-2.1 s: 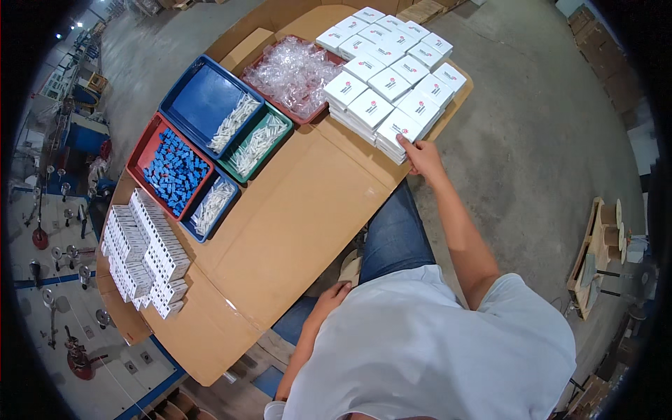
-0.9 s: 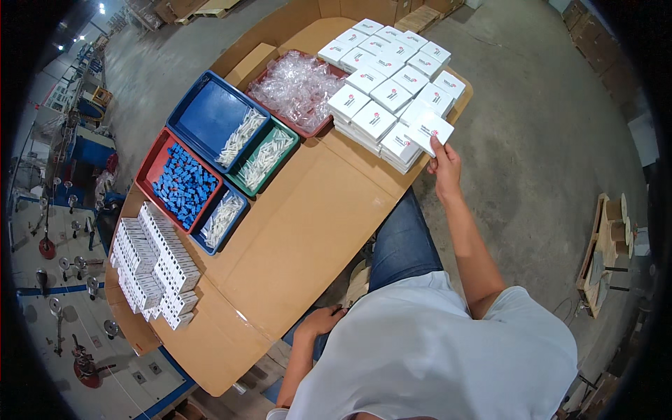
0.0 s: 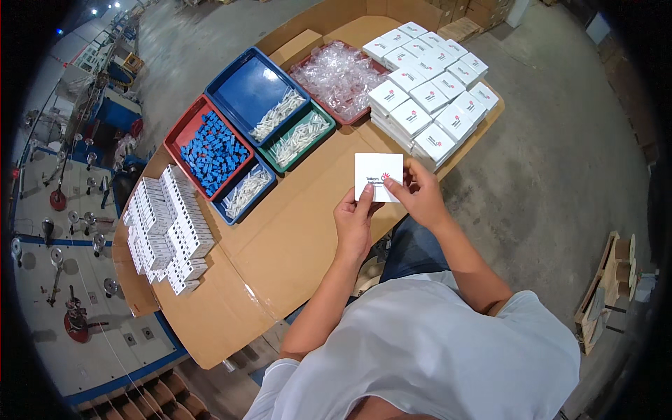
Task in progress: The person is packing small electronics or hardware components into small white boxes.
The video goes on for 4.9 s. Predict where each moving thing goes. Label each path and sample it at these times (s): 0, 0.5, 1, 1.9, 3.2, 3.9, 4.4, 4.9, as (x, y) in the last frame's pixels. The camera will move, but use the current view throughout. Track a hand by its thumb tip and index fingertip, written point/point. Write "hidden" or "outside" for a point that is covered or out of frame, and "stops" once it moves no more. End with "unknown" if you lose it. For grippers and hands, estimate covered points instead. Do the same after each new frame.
white square box cover with logo: (378, 176) (369, 182) (357, 179) (325, 188) (321, 192) (326, 195) (325, 205) (324, 208)
white square box base with molded interior: hidden hidden hidden (323, 181) (321, 188) (325, 200) (322, 208) (321, 211)
left hand: (367, 186)/(375, 181) (356, 191)/(363, 187) (342, 188)/(348, 180) (312, 195)/(299, 175) (293, 194)/(314, 182) (310, 193)/(318, 188) (305, 197)/(337, 199) (307, 199)/(336, 201)
right hand: (388, 179)/(394, 179) (410, 149)/(404, 172) (381, 173)/(375, 159) (344, 209)/(352, 188) (342, 204)/(337, 179) (337, 215)/(333, 192) (341, 205)/(337, 199) (346, 199)/(345, 201)

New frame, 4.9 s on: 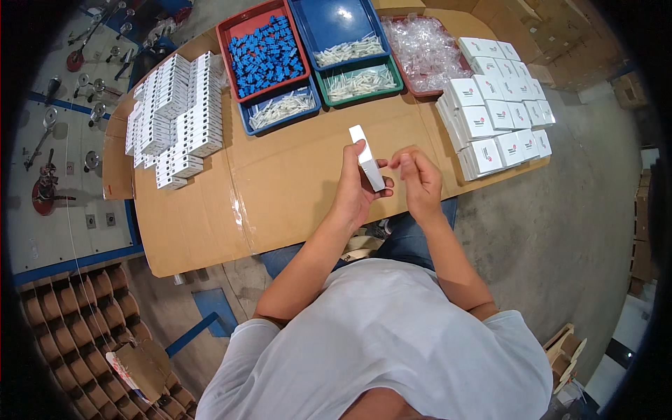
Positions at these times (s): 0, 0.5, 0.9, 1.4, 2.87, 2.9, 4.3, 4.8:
white square box cover with logo: (370, 159) (370, 149) (370, 147) (363, 146) (361, 148) (359, 148) (363, 153) (368, 151)
white square box base with molded interior: (365, 161) (365, 150) (364, 149) (358, 147) (355, 150) (353, 150) (358, 156) (363, 153)
left hand: (359, 142)/(383, 158) (363, 146)/(375, 145) (362, 149)/(371, 141) (358, 150)/(371, 140) (349, 151)/(371, 149) (348, 150)/(369, 147) (354, 154)/(366, 145) (365, 154)/(374, 141)
right hand: (397, 161)/(394, 163) (369, 173)/(371, 134) (365, 175)/(367, 135) (361, 172)/(357, 136) (372, 169)/(360, 139) (370, 168)/(358, 138) (363, 178)/(354, 139) (376, 170)/(361, 139)

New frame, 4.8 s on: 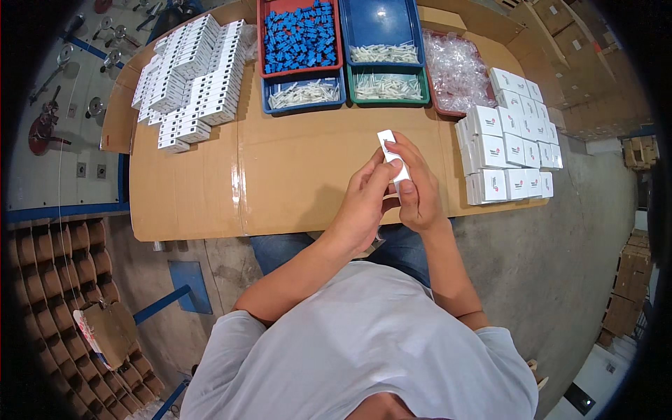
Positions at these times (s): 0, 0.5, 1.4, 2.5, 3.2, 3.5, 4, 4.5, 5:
white square box cover with logo: (396, 157) (394, 160) (391, 162) (372, 175) (374, 224) (380, 216) (377, 194) (387, 190) (379, 191)
white square box base with molded interior: (391, 159) (389, 161) (387, 163) (363, 179) (363, 228) (367, 218) (365, 196) stops
left hand: (394, 160)/(401, 149) (392, 161)/(399, 150) (389, 162)/(399, 163) (351, 173)/(362, 160) (357, 211)/(370, 187) (366, 206)/(383, 186) (366, 187)/(384, 179) (372, 185)/(388, 176) (371, 187)/(366, 157)
right hand: (402, 178)/(392, 145) (405, 178)/(390, 146) (404, 176)/(387, 149) (419, 190)/(424, 205) (363, 280)/(376, 204) (366, 270)/(370, 193) (375, 238)/(366, 172) (391, 227)/(376, 169) (394, 216)/(378, 160)

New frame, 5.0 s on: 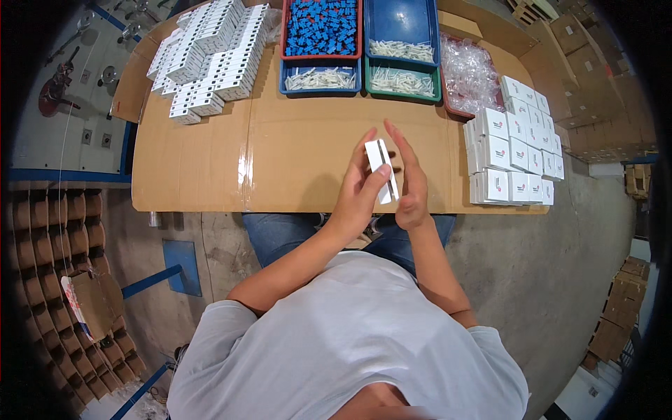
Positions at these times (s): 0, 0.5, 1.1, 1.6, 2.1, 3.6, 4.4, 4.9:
white square box cover with logo: (390, 170) (373, 172) (356, 176) (358, 179) (362, 183) (372, 165) stops
white square box base with molded interior: (378, 172) (381, 171) (365, 172) (365, 178) (369, 182) (354, 173) (359, 175) (363, 176)
left hand: (383, 163)/(379, 138) (388, 205)/(372, 139) (372, 200)/(358, 143) (365, 197)/(361, 149) (368, 201)/(366, 154) (343, 141)/(375, 147) (347, 143)/(377, 148) (347, 147)/(377, 152)
right hand: (406, 189)/(393, 137) (375, 164)/(366, 148) (357, 170)/(353, 147) (366, 172)/(356, 153) (375, 173)/(359, 161) (360, 192)/(368, 143) (370, 181)/(369, 149) (375, 177)/(370, 153)

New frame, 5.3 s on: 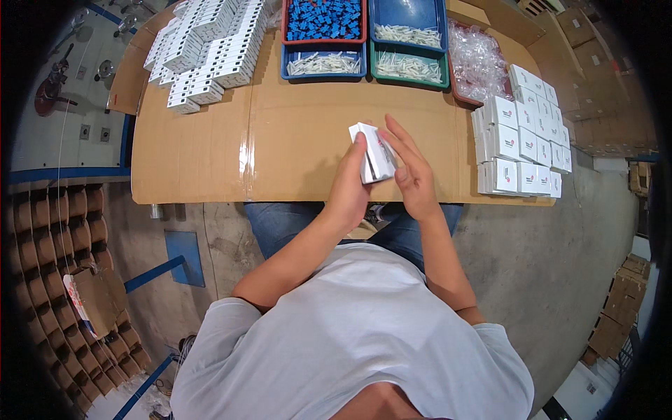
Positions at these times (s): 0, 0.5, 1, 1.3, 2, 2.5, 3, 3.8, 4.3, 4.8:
white square box cover with logo: (363, 152) (374, 151) (366, 156) (352, 150) (395, 150) stops
white square box base with molded interior: (379, 153) (367, 158) (367, 161) (374, 159) (341, 153) (342, 158) (347, 150) stops
left hand: (359, 136)/(372, 125) (391, 188)/(362, 119) (376, 198)/(355, 124) (349, 180)/(349, 122) (360, 174)/(329, 133) (347, 178)/(326, 141) (354, 169)/(331, 136) (336, 155)/(320, 137) (316, 135)/(305, 123) (318, 135)/(303, 123)
right hand: (391, 161)/(384, 130) (370, 163)/(367, 135) (364, 164)/(357, 141) (381, 155)/(365, 144) (400, 152)/(408, 142) (390, 169)/(397, 153) (387, 167)/(397, 153) (386, 166)/(396, 152) (394, 166)/(405, 152) (458, 88)/(460, 84)

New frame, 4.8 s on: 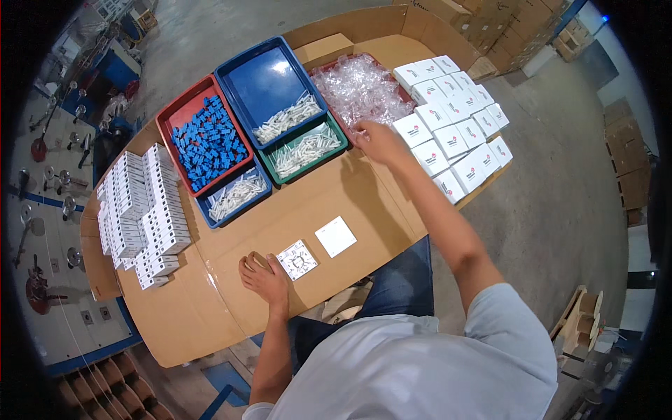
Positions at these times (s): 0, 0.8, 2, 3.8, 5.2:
small clear plastic bag: hidden hidden hidden (386, 145) (281, 284)
left hand: (269, 257)/(251, 254) (269, 259)/(251, 256) (272, 258)/(252, 254) (266, 264)/(265, 259) (264, 280)/(276, 268)
right hand: (358, 138)/(359, 131) (384, 85)/(382, 82) (400, 77)/(398, 76) (385, 141)/(384, 137) (294, 296)/(294, 296)

